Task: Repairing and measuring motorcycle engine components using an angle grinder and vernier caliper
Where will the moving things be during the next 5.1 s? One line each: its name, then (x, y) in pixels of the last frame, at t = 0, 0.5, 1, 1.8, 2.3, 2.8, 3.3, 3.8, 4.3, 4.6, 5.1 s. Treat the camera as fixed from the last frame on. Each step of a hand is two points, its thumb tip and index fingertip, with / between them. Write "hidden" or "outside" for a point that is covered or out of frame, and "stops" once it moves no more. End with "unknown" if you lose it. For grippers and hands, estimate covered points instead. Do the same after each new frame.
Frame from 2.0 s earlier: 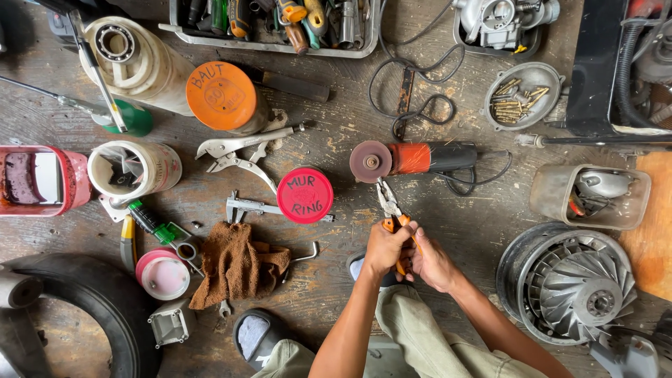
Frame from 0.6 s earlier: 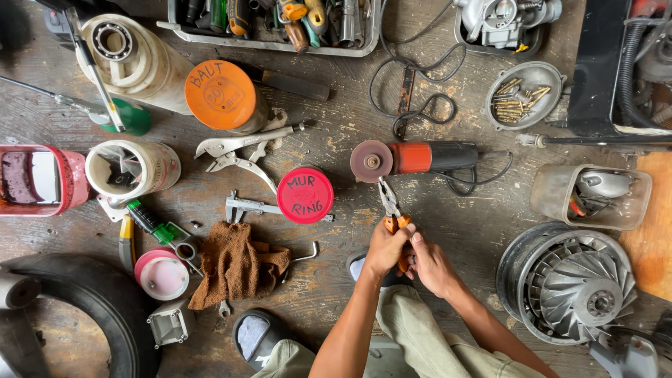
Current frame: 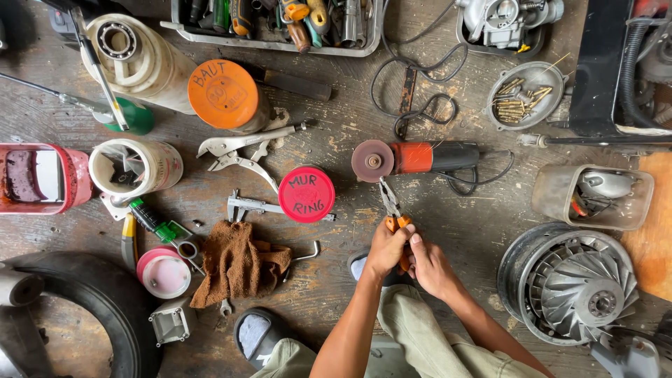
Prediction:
right hand: (418, 235)/(408, 261) (417, 236)/(409, 261) (415, 238)/(402, 251) (408, 239)/(403, 233) (405, 241)/(408, 228) (403, 239)/(407, 225) (404, 238)/(409, 225) (401, 244)/(411, 227) (402, 243)/(414, 226) stops

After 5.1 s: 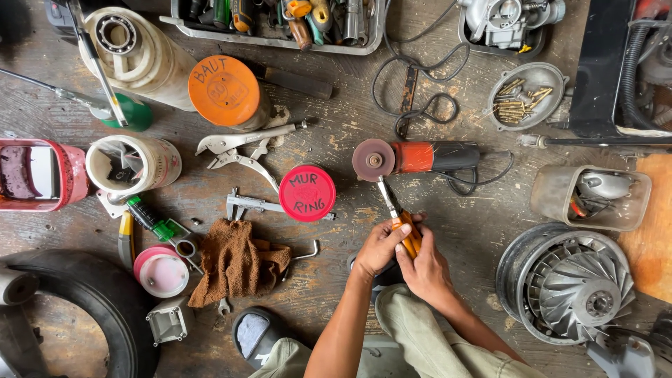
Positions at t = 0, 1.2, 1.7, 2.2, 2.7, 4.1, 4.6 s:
orange-handled pliers: (399, 216) (397, 216) (397, 217) (398, 218) (399, 218) (461, 244) (459, 248)
small metal bushing: (380, 178) (377, 179) (379, 179) (381, 181) (382, 180) (441, 253) (440, 260)
left hand: (411, 225)/(417, 225) (408, 224)/(409, 230) (413, 225)/(412, 231) (415, 227)/(414, 232) (415, 228)/(414, 232) (483, 264)/(472, 216) (485, 265)/(475, 216)
right hand: (398, 246)/(416, 226) (395, 248)/(420, 225) (396, 249)/(418, 226) (395, 249)/(416, 227) (401, 247)/(411, 228) (458, 261)/(439, 213) (452, 272)/(434, 214)

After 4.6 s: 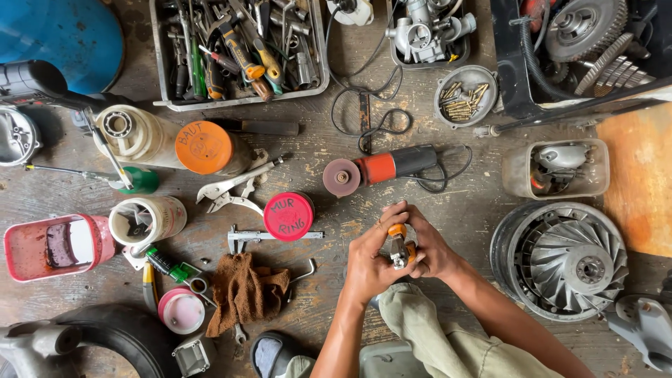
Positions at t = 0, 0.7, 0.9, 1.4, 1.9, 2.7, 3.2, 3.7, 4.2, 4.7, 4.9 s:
orange-handled pliers: (399, 246) (400, 247) (400, 247) (399, 233) (392, 222) (360, 230) (350, 227) (336, 210) stops
red and black angle grinder: (380, 168) (380, 168) (380, 168) (380, 168) (380, 168) (380, 168) (379, 163) (388, 170) (393, 157) (367, 157) (359, 161)
small metal bushing: (398, 261) (400, 263) (400, 263) (377, 205) (371, 202) (378, 211) (383, 219) stops
left hand: (425, 257)/(408, 215) (426, 257)/(408, 217) (426, 258)/(408, 217) (423, 242)/(403, 248) (403, 232)/(394, 242) (371, 242)/(365, 254) (354, 235)/(347, 246) (389, 200)/(350, 174) (356, 194)/(344, 178) (370, 229)/(344, 226) (368, 227)/(345, 226)
right hand: (404, 270)/(388, 220) (400, 273)/(387, 220) (401, 263)/(391, 217) (415, 270)/(422, 266) (414, 232)/(410, 215) (403, 207)/(398, 203) (381, 178)/(380, 146) (382, 187)/(388, 186) (383, 178)/(396, 161) (365, 169)/(371, 137) (357, 174)/(363, 144)

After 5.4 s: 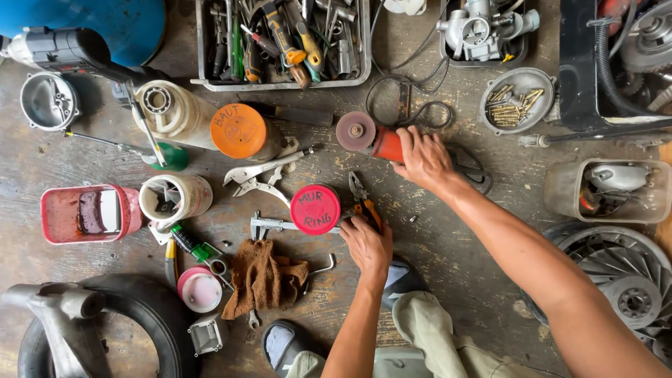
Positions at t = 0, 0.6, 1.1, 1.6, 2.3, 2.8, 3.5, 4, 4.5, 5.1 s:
brown rag: (264, 278) (264, 278) (264, 278) (250, 289) (369, 239) (360, 235) (354, 220) (384, 230) (359, 230) (358, 229)
left hand: (387, 227)/(364, 224) (388, 224)/(363, 223) (371, 232)/(355, 242) (273, 289)/(275, 279) (379, 235)/(371, 230) (397, 219)/(394, 213) (397, 211)/(402, 213) (382, 225)/(376, 211) (383, 213)/(392, 198) (389, 214)/(390, 209)
right hand: (394, 160)/(402, 130) (394, 167)/(398, 132) (405, 194)/(413, 170) (393, 227)/(386, 217) (426, 220)/(422, 210) (424, 218)/(419, 208) (435, 220)/(435, 205) (435, 218)/(432, 204) (436, 221)/(437, 205) (439, 219)/(439, 203)

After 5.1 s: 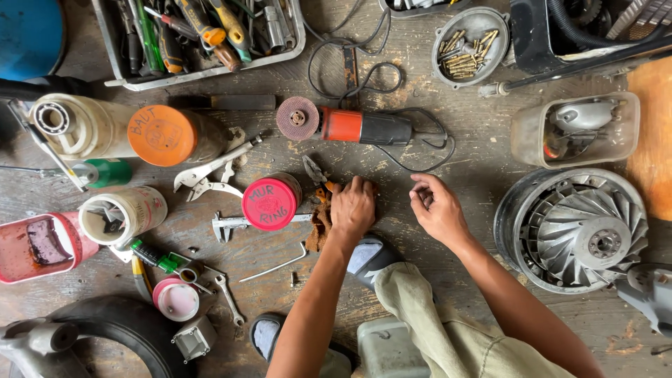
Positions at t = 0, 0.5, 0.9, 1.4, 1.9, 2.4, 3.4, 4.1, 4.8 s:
brown rag: (334, 217) (335, 215) (365, 212) outside outside outside outside outside outside
left hand: (364, 196)/(365, 191) (367, 193)/(377, 187) (366, 194)/(361, 184) (373, 375)/(362, 353) outside outside outside outside outside
right hand: (413, 195)/(411, 178) (413, 195)/(411, 178) (422, 193)/(418, 175) outside/(389, 359) outside outside outside outside outside

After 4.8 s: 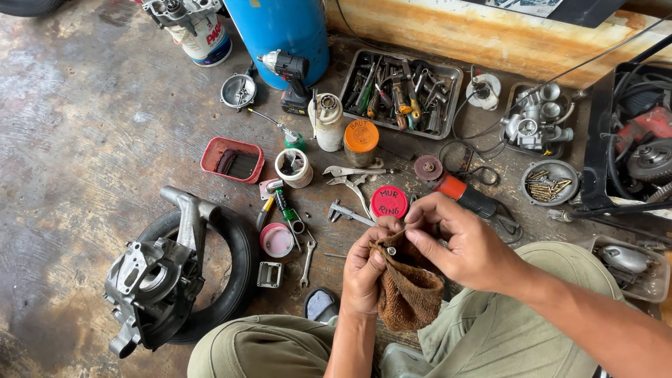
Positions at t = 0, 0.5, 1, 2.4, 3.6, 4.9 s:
brown rag: (407, 291) (403, 280) (404, 281) (403, 295) (399, 284) (177, 243)
small metal bushing: (391, 251) (382, 237) (383, 243) (381, 246) (375, 234) (152, 206)
left hand: (385, 257)/(389, 246) (378, 248)/(373, 236) (377, 251)/(374, 230) (373, 249)/(376, 238) (366, 241)/(368, 227) (143, 212)/(140, 201)
right hand: (413, 243)/(411, 226) (411, 257)/(396, 243) (399, 267)/(400, 255) (396, 270)/(392, 266) (396, 264)/(386, 255) (295, 209)/(297, 200)

